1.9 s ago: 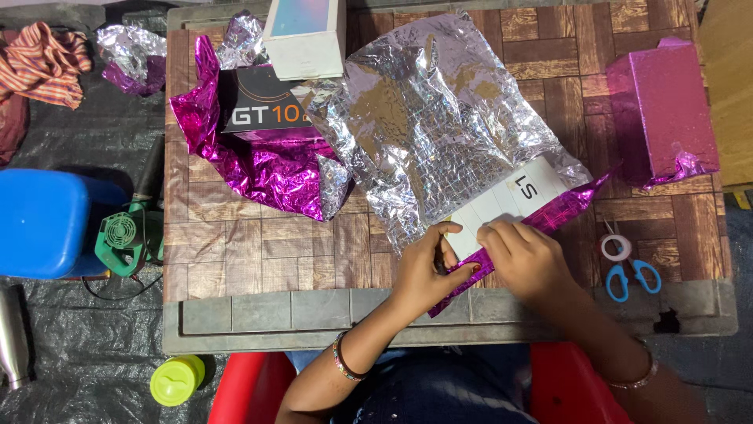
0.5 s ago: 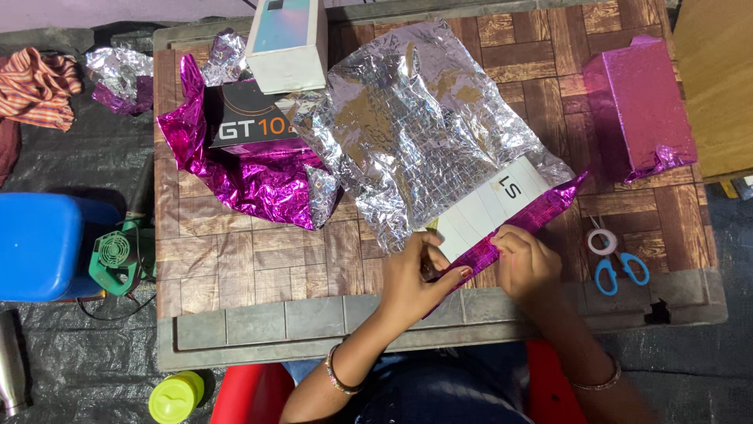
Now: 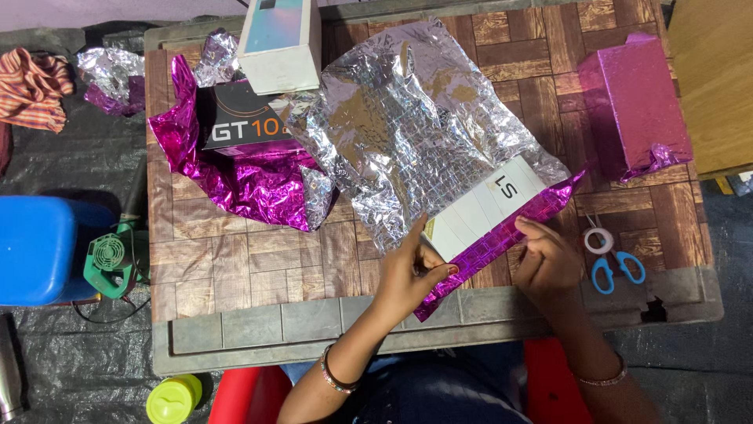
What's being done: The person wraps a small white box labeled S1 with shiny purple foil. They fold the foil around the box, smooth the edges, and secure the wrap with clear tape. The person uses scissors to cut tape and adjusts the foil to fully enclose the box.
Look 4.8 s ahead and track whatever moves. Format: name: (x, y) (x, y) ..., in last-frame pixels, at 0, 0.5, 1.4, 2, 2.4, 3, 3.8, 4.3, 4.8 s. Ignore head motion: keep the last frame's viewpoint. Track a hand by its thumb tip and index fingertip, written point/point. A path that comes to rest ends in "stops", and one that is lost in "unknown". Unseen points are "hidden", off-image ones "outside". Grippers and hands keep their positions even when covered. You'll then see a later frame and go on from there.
small white S1 box: (486, 208) (487, 209) (487, 210) (486, 210) (485, 210) (485, 210) (483, 207) (485, 216) (492, 226)
purple and silver foil sheet: (416, 137) (419, 138) (422, 138) (421, 140) (419, 140) (419, 140) (417, 137) (425, 157) (432, 166)
left hand: (451, 268)/(425, 213) (450, 270)/(429, 215) (450, 271)/(429, 217) (449, 270)/(427, 217) (448, 270)/(427, 217) (450, 270)/(428, 218) (447, 267)/(425, 213) (432, 304)/(416, 244) (406, 274)/(395, 245)
right hand: (536, 238)/(535, 241) (527, 232)/(530, 230) (485, 261)/(475, 247) (482, 259)/(472, 247) (486, 264)/(470, 249) (489, 283)/(471, 259) (492, 265)/(462, 240) (633, 223)/(649, 198) (565, 245)/(564, 233)

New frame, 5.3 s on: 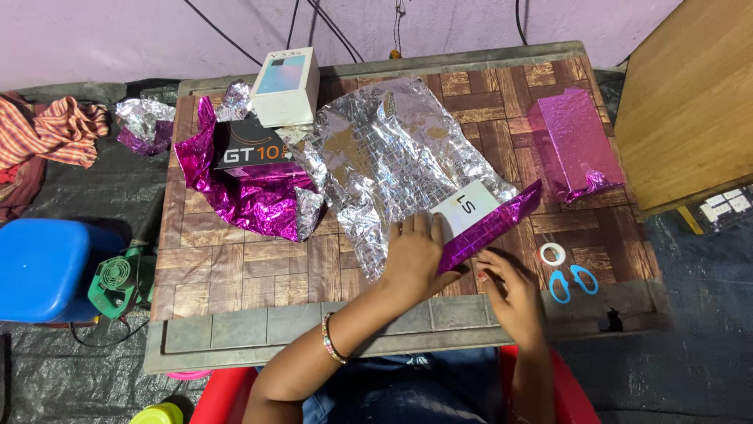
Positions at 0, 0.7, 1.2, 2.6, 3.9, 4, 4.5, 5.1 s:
small white S1 box: (454, 217) (468, 245) (445, 241) (404, 149) stops
purple and silver foil sheet: (400, 171) (404, 293) (426, 283) (413, 218) (408, 219) (409, 217) (421, 204) (422, 221)
left hand: (457, 278)/(431, 219) (493, 318)/(473, 278) (383, 297)/(380, 271) (411, 266)/(393, 216) (334, 197)/(317, 179) (331, 200)/(315, 180) (421, 286)/(438, 249) (460, 338)/(491, 310)
right hand: (482, 279)/(483, 252) (471, 264)/(479, 207) (458, 270)/(435, 196) (444, 305)/(447, 237) (486, 179)/(496, 158) (486, 180)/(496, 155) (500, 230)/(470, 208) (429, 181)/(415, 124)

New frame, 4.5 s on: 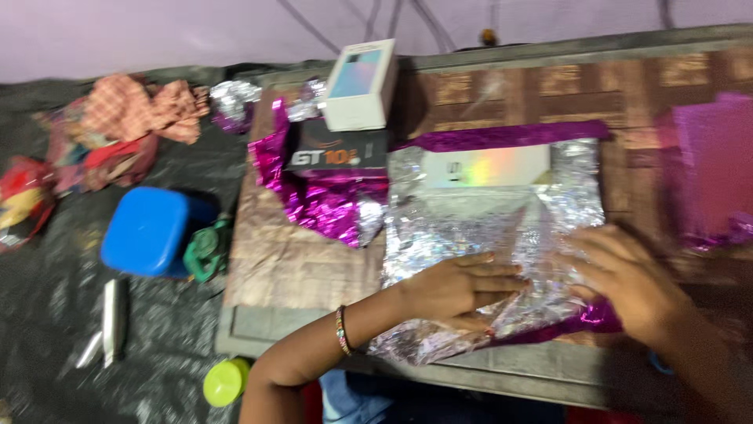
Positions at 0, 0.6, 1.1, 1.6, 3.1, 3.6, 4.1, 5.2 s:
small white S1 box: (486, 168) (480, 176) (483, 153) (485, 148) (486, 211) (483, 197) (490, 163) (485, 159)
purple and silver foil sheet: (494, 236) (493, 254) (495, 231) (496, 220) (494, 239) (492, 226) (496, 196) (494, 190)
left hand: (484, 328)/(509, 288) (524, 391)/(567, 366) (533, 369)/(568, 343) (539, 365)/(574, 335) (537, 376)/(575, 347) (534, 354)/(576, 330) (537, 313)/(577, 291) (538, 312)/(575, 285)
right hand: (593, 277)/(556, 248) (507, 208)/(497, 140) (500, 184)/(488, 113) (500, 179)/(489, 106) (523, 179)/(498, 146) (504, 182)/(498, 138) (505, 150)/(499, 106) (509, 138)/(495, 99)

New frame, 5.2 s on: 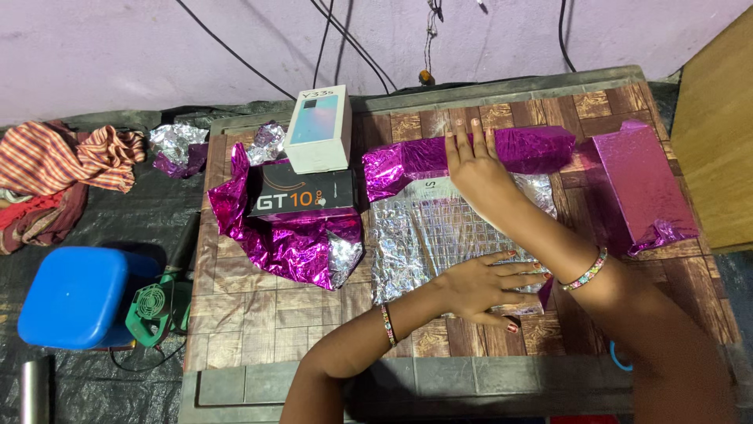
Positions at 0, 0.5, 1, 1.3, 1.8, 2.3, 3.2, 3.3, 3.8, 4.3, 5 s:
small white S1 box: (449, 186) (459, 185) (457, 184) (455, 182) (447, 202) hidden hidden hidden hidden hidden hidden
right hand: (467, 166)/(451, 132) (476, 175)/(472, 135) (477, 162)/(480, 148) (478, 161)/(479, 146) (478, 181)/(472, 160) (481, 199)/(459, 177) (467, 209)/(455, 181) (466, 214)/(457, 186) (468, 223)/(460, 200) (475, 235)/(460, 215) (469, 247)/(465, 222)

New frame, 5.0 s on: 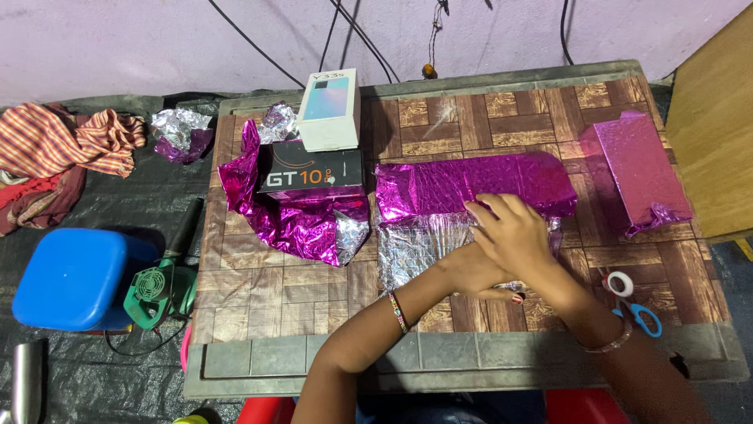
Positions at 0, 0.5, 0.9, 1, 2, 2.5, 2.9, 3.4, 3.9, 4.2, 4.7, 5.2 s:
purple and silver foil sheet: (467, 205) (471, 214) (469, 215) (469, 215) (466, 215) (457, 208) (458, 196) (468, 192) (466, 191) (465, 186) (463, 182) (470, 184)
left hand: (514, 303)/(524, 276) (510, 318)/(523, 279) (444, 233)/(434, 192) (441, 232)/(431, 190) (481, 302)/(488, 287) (495, 278)/(505, 258) (510, 284)/(527, 250) (494, 257)/(520, 255) (506, 271)/(521, 250) (506, 275)/(527, 248) (506, 270)/(524, 240) (508, 268)/(517, 235)
right hand: (473, 227)/(470, 203) (501, 232)/(506, 199) (493, 231)/(510, 187) (493, 231)/(510, 187) (477, 229)/(478, 199) (477, 214)/(455, 172) (476, 201)/(455, 144) (487, 198)/(471, 142) (486, 198)/(477, 147) (482, 195)/(473, 137) (479, 187)/(471, 137) (479, 199)/(481, 145)

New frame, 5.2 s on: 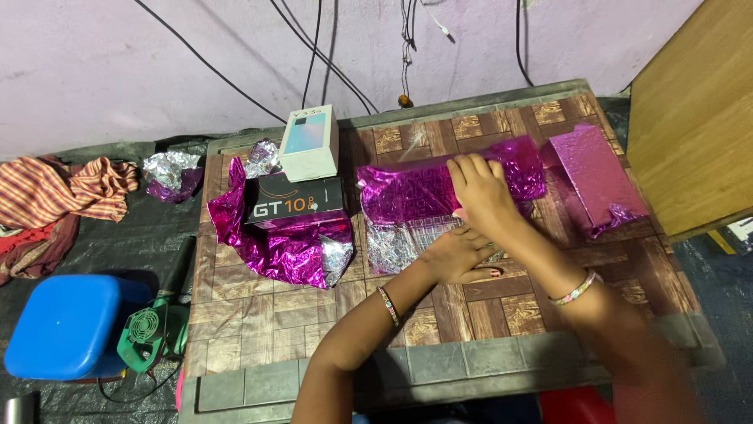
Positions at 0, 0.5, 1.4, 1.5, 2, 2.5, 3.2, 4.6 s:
purple and silver foil sheet: (447, 199) (449, 208) (456, 209) (457, 206) (457, 204) stops
left hand: (492, 276)/(498, 243) (491, 279)/(497, 252) (416, 276)/(407, 242) (421, 270)/(413, 238) (417, 250)/(424, 203) (429, 232)/(431, 200) (425, 227)/(433, 202) (430, 222)/(422, 181)
right hand: (457, 212)/(452, 162) (461, 220)/(456, 189) (496, 255)/(496, 225) (493, 250)/(493, 228) (495, 224)/(499, 219) (501, 217)/(509, 216) (464, 232)/(476, 208) (492, 231)/(496, 225)

